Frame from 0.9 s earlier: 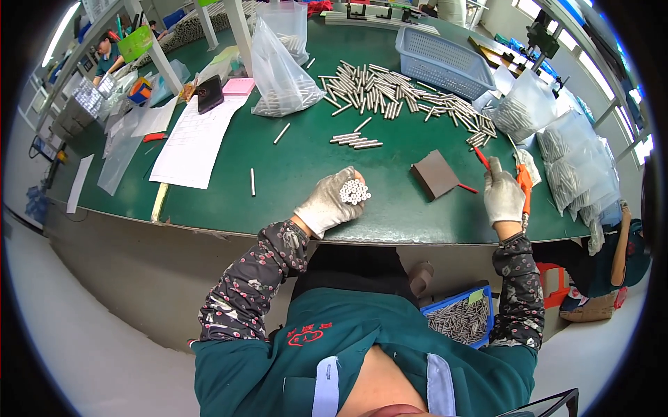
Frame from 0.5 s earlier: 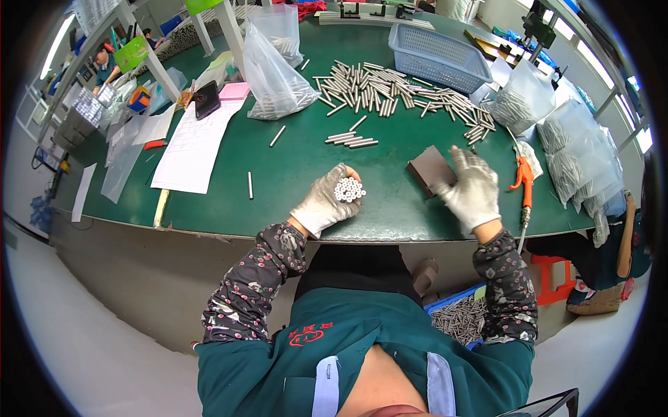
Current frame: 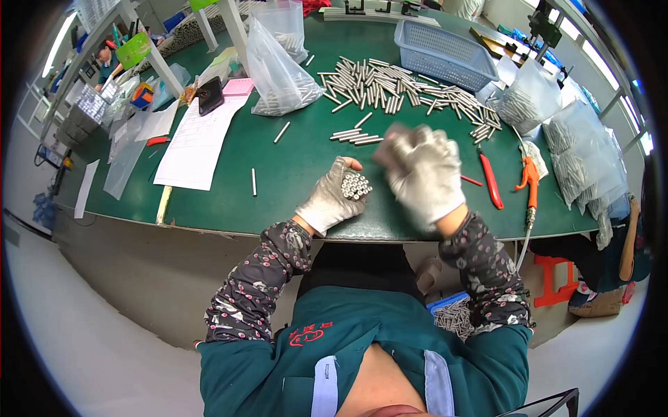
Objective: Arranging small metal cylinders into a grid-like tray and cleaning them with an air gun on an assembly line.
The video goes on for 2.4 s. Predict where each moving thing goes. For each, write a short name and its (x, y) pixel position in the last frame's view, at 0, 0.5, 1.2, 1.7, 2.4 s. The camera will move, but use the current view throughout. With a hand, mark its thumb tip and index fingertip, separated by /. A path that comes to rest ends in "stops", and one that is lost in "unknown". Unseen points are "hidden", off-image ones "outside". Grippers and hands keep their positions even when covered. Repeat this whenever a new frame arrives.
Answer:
bundle of small metal cylinders: (355, 186) (354, 186) (336, 194) (347, 188) (365, 198)
brown rectangular block: (398, 149) (409, 146) (412, 170) stops
left hand: (364, 199)/(357, 167) (364, 202)/(357, 165) (350, 199)/(350, 164) (342, 215)/(335, 170) (393, 235)/(368, 160)
right hand: (393, 170)/(396, 149) (398, 172)/(403, 152) (315, 207)/(330, 169) (344, 177)/(346, 174) (369, 173)/(353, 172)

